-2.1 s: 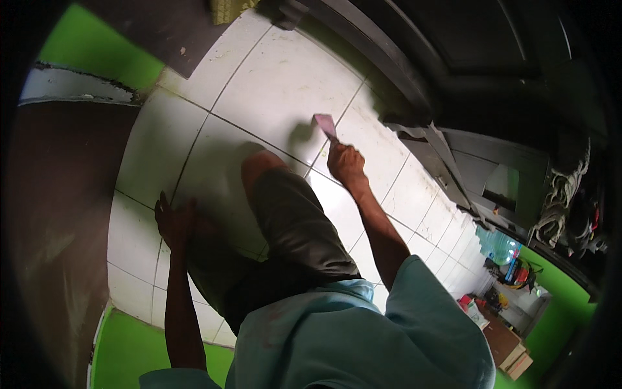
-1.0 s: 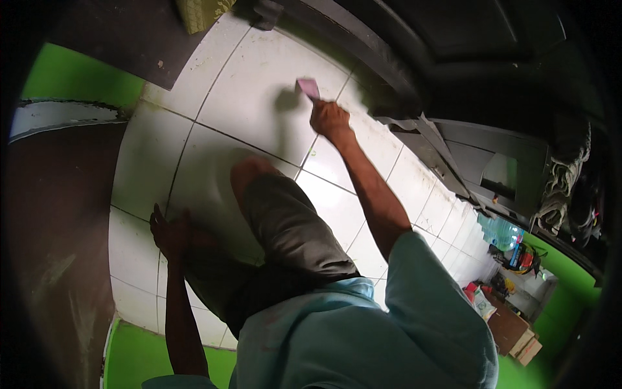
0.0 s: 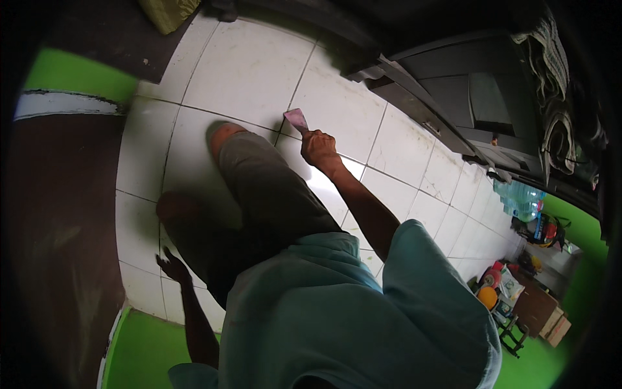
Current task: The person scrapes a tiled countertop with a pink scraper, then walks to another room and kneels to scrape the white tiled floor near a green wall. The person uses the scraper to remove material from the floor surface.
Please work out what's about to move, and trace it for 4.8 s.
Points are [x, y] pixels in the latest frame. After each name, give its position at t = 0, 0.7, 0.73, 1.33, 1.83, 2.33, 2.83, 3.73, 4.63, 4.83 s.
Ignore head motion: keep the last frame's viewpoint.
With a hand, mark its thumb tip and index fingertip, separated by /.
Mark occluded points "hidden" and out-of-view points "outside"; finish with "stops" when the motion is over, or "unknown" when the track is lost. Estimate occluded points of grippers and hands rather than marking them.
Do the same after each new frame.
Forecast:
pink scraper: [299, 124] [302, 130] [301, 130] [272, 108] [223, 94] [198, 130] [185, 133] [150, 124] [152, 137] [139, 124]
left hand: [163, 248]/[153, 254] [218, 277]/[203, 278] [218, 276]/[203, 278] [222, 273]/[206, 274] [201, 257]/[182, 264] [193, 242]/[184, 257] [195, 240]/[183, 254] [199, 238]/[183, 255] [199, 242]/[183, 260] [200, 236]/[183, 253]
right hand: [306, 144]/[307, 142] [309, 145]/[310, 144] [309, 148]/[310, 146] [289, 123]/[287, 121] [240, 103]/[245, 104] [210, 133]/[213, 130] [196, 139]/[199, 134] [156, 126]/[163, 124] [159, 141]/[165, 138] [143, 129]/[150, 125]

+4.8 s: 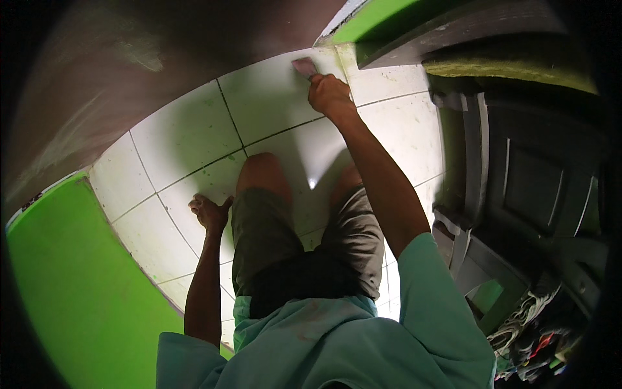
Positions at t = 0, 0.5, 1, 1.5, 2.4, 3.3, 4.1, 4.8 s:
pink scraper: [310, 73] [320, 86] [318, 75] [319, 93] [327, 91] [271, 123] [239, 91] [213, 104]
left hand: [229, 201]/[197, 198] [226, 203]/[191, 199] [227, 204]/[192, 200] [224, 204]/[189, 200] [227, 203]/[190, 198] [184, 203]/[165, 210] [189, 199]/[169, 206] [189, 199]/[169, 206]
right hand: [311, 83]/[312, 85] [324, 94]/[327, 97] [326, 89]/[327, 92] [327, 110]/[328, 109] [334, 108]/[333, 101] [290, 140]/[286, 130] [257, 104]/[254, 93] [227, 113]/[225, 103]

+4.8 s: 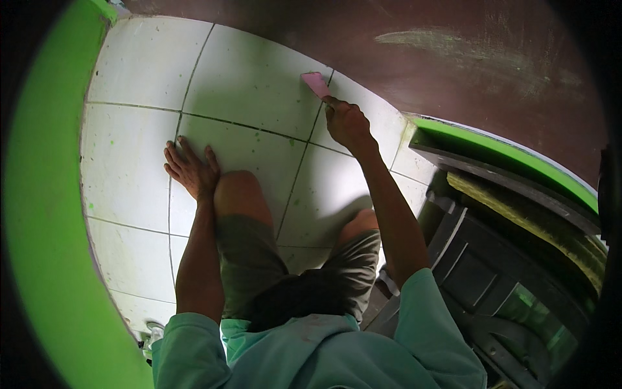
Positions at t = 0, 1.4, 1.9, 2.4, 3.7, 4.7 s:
pink scraper: [321, 89] [309, 116] [305, 114] [313, 166] [309, 143] [254, 96]
right hand: [330, 108]/[328, 98] [318, 140]/[317, 127] [317, 139]/[314, 123] [333, 188]/[325, 172] [328, 169]/[324, 154] [273, 117]/[265, 104]

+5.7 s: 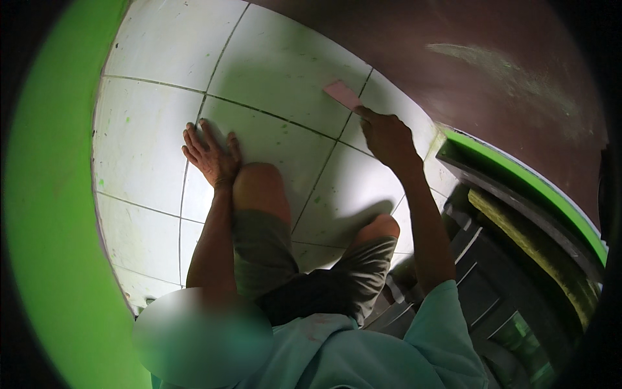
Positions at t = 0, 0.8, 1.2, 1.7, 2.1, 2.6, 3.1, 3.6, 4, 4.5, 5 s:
pink scraper: [349, 100] [310, 69] [304, 62] [278, 72] [224, 68] [244, 54] [237, 29] [247, 43] [237, 37] [192, 7] [170, 2]
left hand: [231, 134]/[201, 120] [233, 134]/[204, 120] [232, 133]/[202, 120] [233, 137]/[203, 123] [237, 135]/[205, 121] [237, 136]/[206, 123] [240, 135]/[209, 122] [220, 138]/[188, 124] unknown
right hand: [364, 122]/[360, 109] [329, 89]/[324, 78] [322, 81]/[316, 70] [298, 89]/[291, 75] [247, 85]/[243, 72] [262, 75]/[259, 65] [252, 44]/[251, 34] [264, 58]/[264, 51] [257, 53]/[258, 47] [205, 10]/[204, 9] [187, 3]/[185, 2]

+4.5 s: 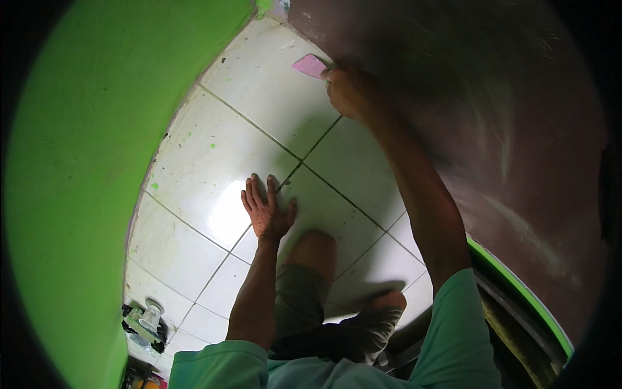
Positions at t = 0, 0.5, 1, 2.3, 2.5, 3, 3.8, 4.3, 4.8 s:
pink scraper: [316, 69] [296, 49] [300, 53] [306, 58] [304, 56] [303, 48] [306, 62] [318, 92] [300, 87]
right hand: [329, 81]/[324, 76] [314, 63]/[308, 56] [319, 67]/[311, 58] [320, 65]/[320, 61] [318, 62]/[321, 62] [316, 58]/[316, 54] [323, 74]/[322, 73] [334, 108]/[336, 108] [317, 101]/[317, 99]

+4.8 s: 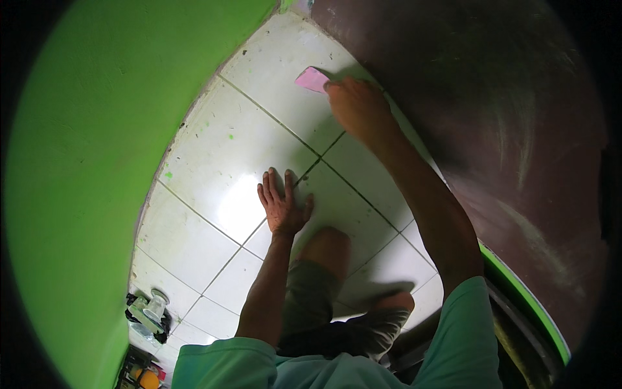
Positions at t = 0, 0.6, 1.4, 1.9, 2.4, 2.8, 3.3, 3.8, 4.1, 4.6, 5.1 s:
pink scraper: [318, 83] [263, 69] [259, 79] [263, 65] [260, 51] [267, 48] [316, 61] [290, 30] [311, 46] [301, 17] [287, 44]
right hand: [335, 97]/[335, 95] [286, 86]/[284, 87] [275, 90]/[274, 91] [285, 79]/[282, 78] [276, 62]/[275, 61] [288, 60]/[288, 60] [338, 79]/[334, 69] [308, 38]/[305, 35] [321, 54]/[329, 54] [313, 27]/[316, 24] [301, 51]/[305, 49]

